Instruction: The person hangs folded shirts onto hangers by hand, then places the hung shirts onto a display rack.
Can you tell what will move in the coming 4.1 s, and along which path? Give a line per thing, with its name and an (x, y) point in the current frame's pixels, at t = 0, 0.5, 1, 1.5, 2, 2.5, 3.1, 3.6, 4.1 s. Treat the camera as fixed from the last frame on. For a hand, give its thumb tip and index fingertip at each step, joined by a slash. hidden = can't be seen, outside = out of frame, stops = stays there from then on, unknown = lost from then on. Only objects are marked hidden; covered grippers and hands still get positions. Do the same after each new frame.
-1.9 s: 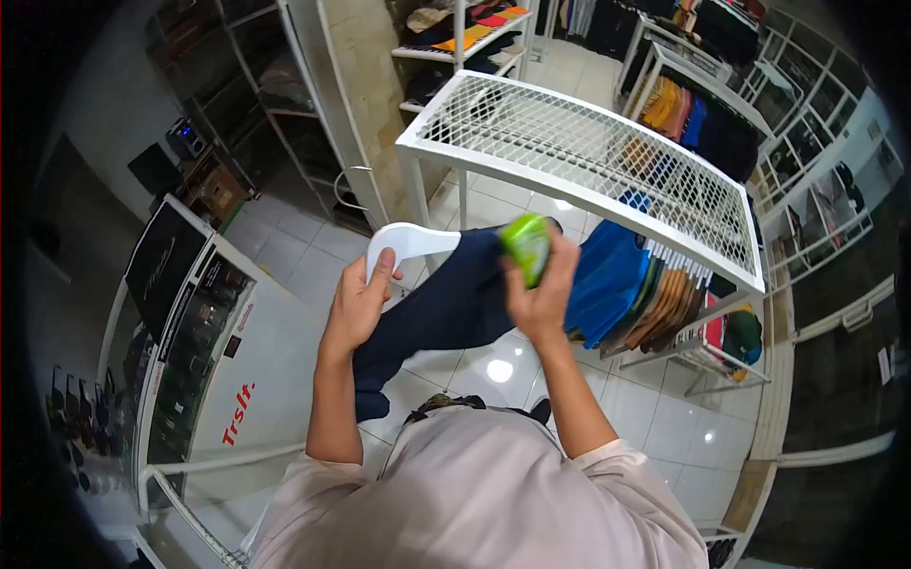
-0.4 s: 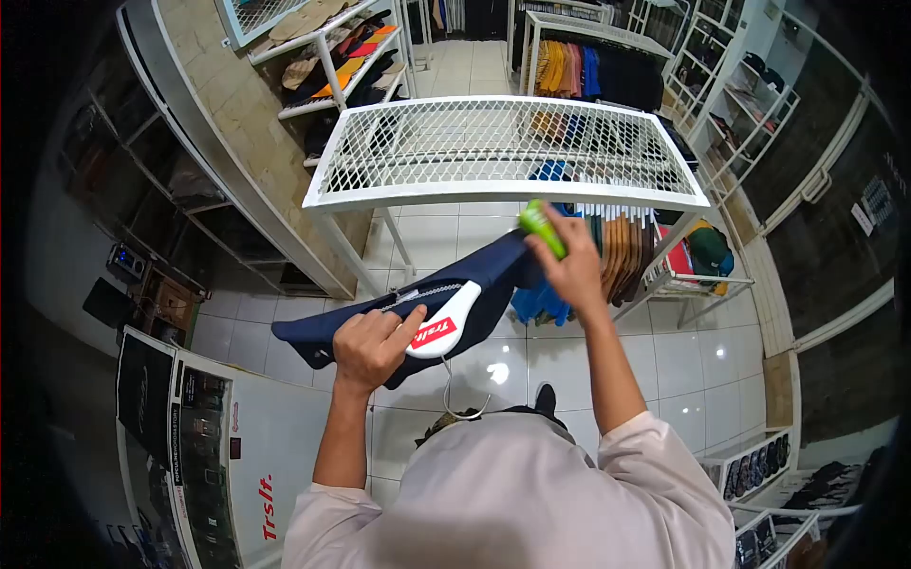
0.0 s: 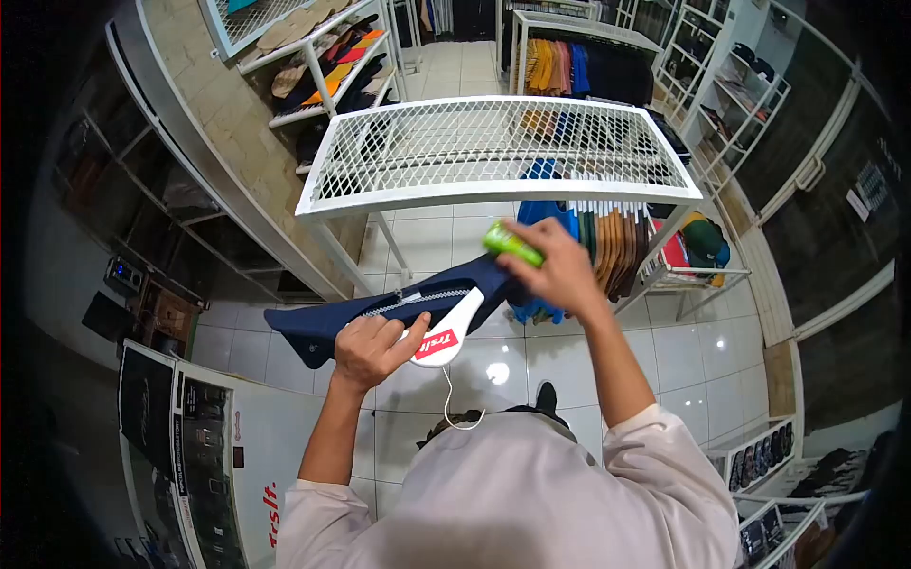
navy shirt on white hanger: (410, 310) (446, 304) (463, 320) (479, 305) (506, 274) (502, 292) (538, 254) (549, 247) (548, 249)
green lint brush: (512, 246) (557, 240) (580, 244) (584, 245) (644, 173) (642, 158) stops
left hand: (409, 333)/(425, 316) (399, 302)/(387, 298) (383, 274)/(404, 300) (411, 268)/(426, 296) (459, 267)/(463, 277) (521, 281)/(515, 266) (551, 232)/(536, 221) (554, 244)/(549, 238) (553, 239)/(545, 230)
right hand: (505, 262)/(510, 226) (543, 252)/(573, 222) (565, 248)/(596, 230) (576, 246)/(607, 228) (634, 179)/(661, 167) (627, 196)/(641, 180) (542, 284)/(541, 275) (555, 244)/(558, 239) (557, 242)/(559, 238)

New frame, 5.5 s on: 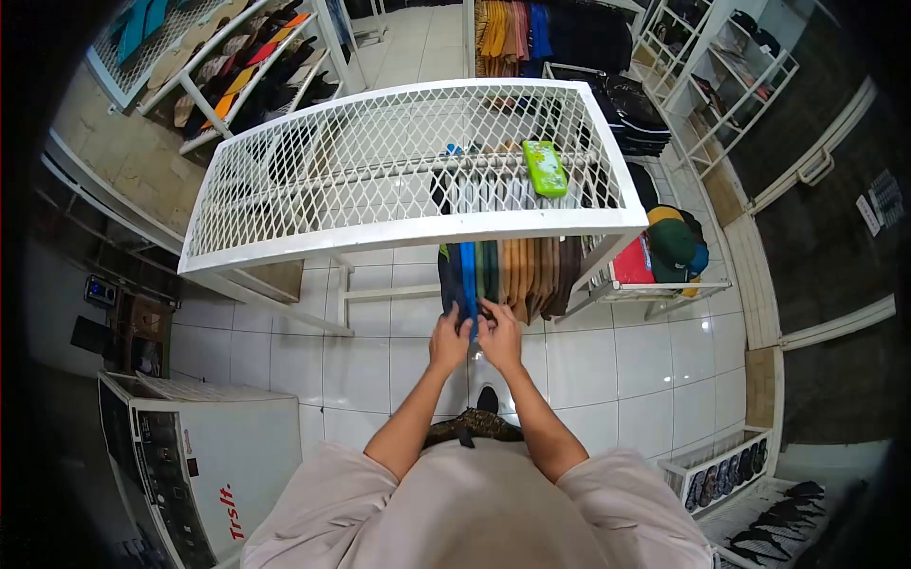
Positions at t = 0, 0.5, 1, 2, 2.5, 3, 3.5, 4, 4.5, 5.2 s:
black plastic bag with logo: (641, 185) (641, 185) (641, 185) (641, 185) (641, 185) (625, 172) (654, 146) (691, 113) (747, 183) (638, 412)
left hand: (468, 321)/(456, 305) (563, 365)/(557, 351) (625, 316)/(622, 309) (652, 208)/(644, 210) (629, 207)/(622, 205) (627, 207)/(621, 200) (633, 164)/(634, 154) (678, 150)/(678, 133) (742, 278)/(719, 245) (565, 453)/(546, 451)
right hand: (482, 320)/(483, 300) (607, 349)/(612, 336) (659, 318)/(660, 310) (658, 189)/(656, 189) (637, 202)/(635, 208) (635, 196)/(633, 203) (662, 150)/(667, 148) (692, 137)/(677, 144) (740, 200)/(732, 194) (649, 335)/(644, 332)

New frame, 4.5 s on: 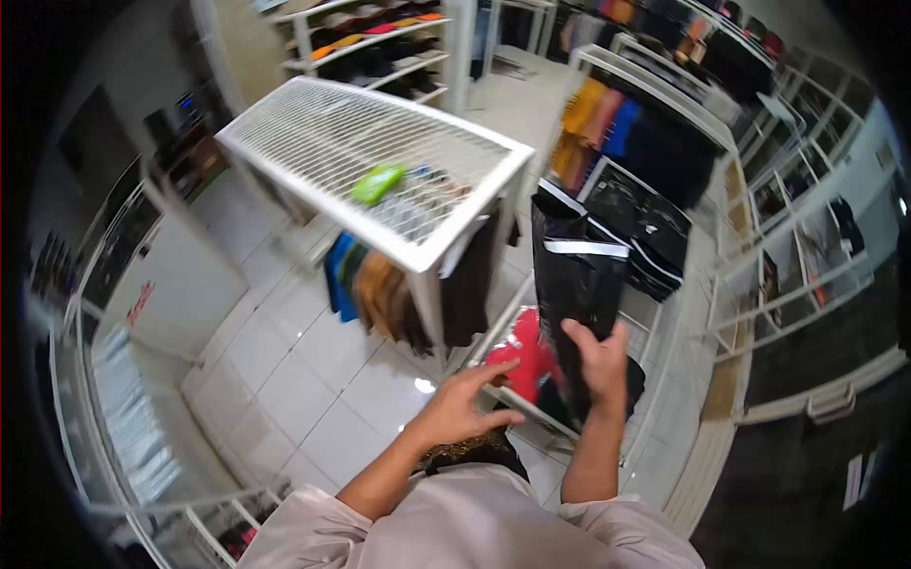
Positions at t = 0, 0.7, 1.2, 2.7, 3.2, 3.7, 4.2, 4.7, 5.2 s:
black plastic bag with logo: (578, 292) (266, 318) (249, 182) (301, 123) (307, 128) (311, 131) (304, 133) (275, 128) (250, 135)
left hand: (519, 418)/(516, 359) (233, 358)/(235, 353) (196, 211)/(195, 213) (254, 126)/(252, 127) (254, 121)/(252, 126) (259, 120)/(258, 123) (242, 114)/(243, 118) (229, 129)/(229, 124) (203, 149)/(204, 148)
right hand: (569, 317)/(569, 308) (281, 303)/(285, 302) (273, 171)/(280, 176) (300, 136)/(309, 138) (322, 147)/(337, 150) (326, 148)/(338, 146) (365, 144)/(383, 153) (259, 160)/(261, 175) (246, 148)/(245, 158)

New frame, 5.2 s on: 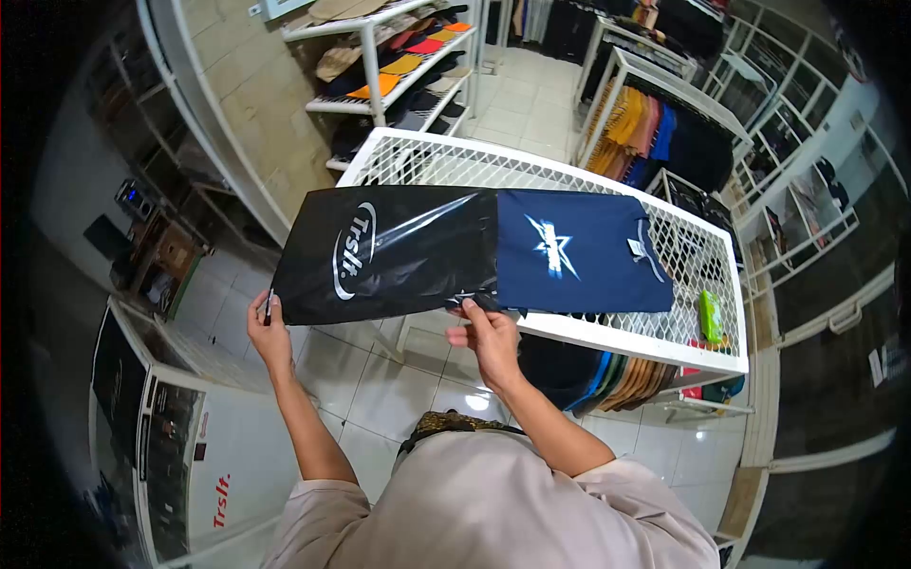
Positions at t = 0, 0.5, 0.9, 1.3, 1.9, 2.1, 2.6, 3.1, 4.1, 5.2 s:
black plastic bag with logo: (391, 253) (356, 277) (471, 380) (405, 383) (229, 422) (207, 427) (159, 409) (122, 384) (146, 376) (125, 386)
left hand: (275, 298)/(269, 292) (379, 405)/(350, 392) (347, 410)/(294, 391) (312, 449)/(297, 417) (183, 497)/(177, 485) (182, 491)/(177, 480) (136, 471)/(131, 463) (73, 417)/(73, 411) (101, 405)/(103, 409) (126, 452)/(122, 448)
right hand: (468, 300)/(452, 311) (405, 304)/(396, 303) (442, 364)/(452, 346) (388, 374)/(335, 375) (180, 349)/(190, 351) (151, 358)/(161, 359) (109, 342)/(108, 339) (72, 287)/(74, 284) (119, 330)/(118, 315) (141, 387)/(134, 368)

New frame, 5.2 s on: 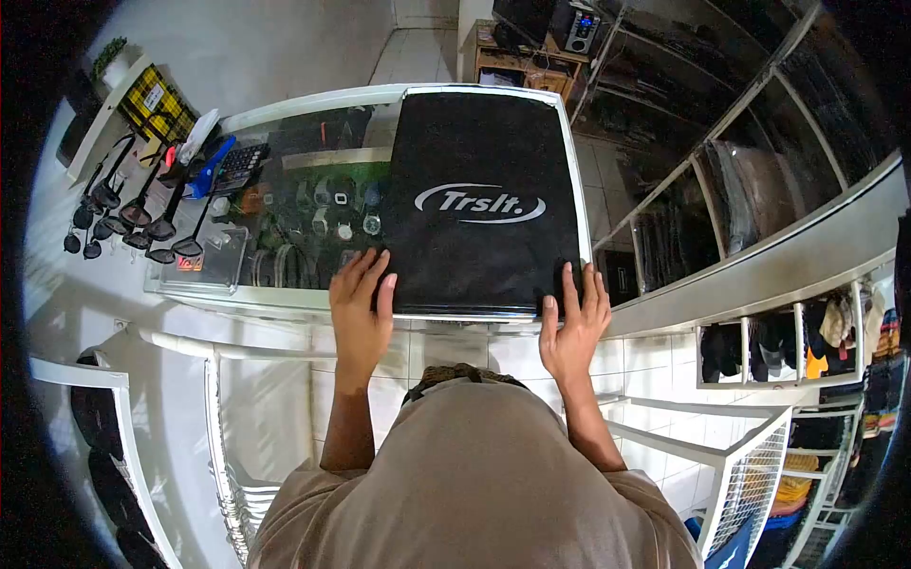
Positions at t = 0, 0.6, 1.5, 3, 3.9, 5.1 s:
navy T-shirt with star print: (732, 546) (732, 546) (732, 546) (732, 546) (732, 546) (702, 554)
left hand: (392, 280)/(385, 257) (391, 315)/(389, 292) (383, 310)/(384, 295) (556, 550)/(559, 535) outside/(705, 568) (720, 555)/(720, 550)
right hand: (549, 300)/(566, 269) (554, 322)/(567, 298) (564, 314)/(572, 294) (622, 561)/(635, 552) outside outside

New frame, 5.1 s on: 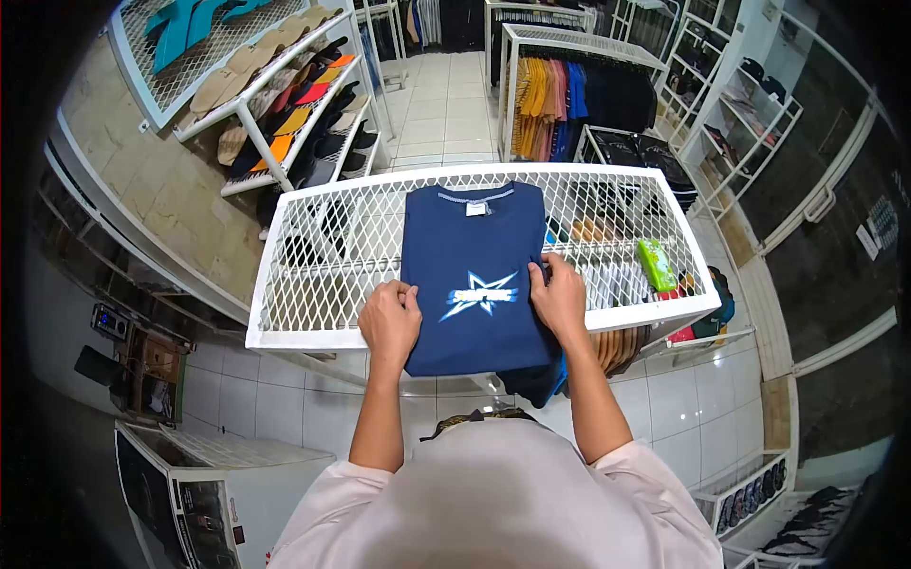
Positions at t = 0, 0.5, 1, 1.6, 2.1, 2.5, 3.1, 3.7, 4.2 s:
navy T-shirt with star print: (475, 279) (475, 280) (471, 232) (464, 244) (464, 207) (467, 213) (467, 281) (463, 270) (467, 264)
left hand: (413, 289)/(404, 293) (430, 236)/(429, 232) (399, 168)/(399, 144) (418, 298)/(379, 258) (407, 195)/(381, 169) (406, 250)/(393, 249) (410, 281)/(381, 259) (402, 333)/(378, 288) (427, 288)/(411, 262)
right hand: (534, 266)/(543, 262) (514, 229)/(525, 229) (528, 163)/(523, 152) (522, 276)/(550, 254) (506, 171)/(526, 157) (521, 234)/(535, 246) (527, 268)/(551, 254) (549, 319)/(566, 297) (534, 331)/(556, 319)

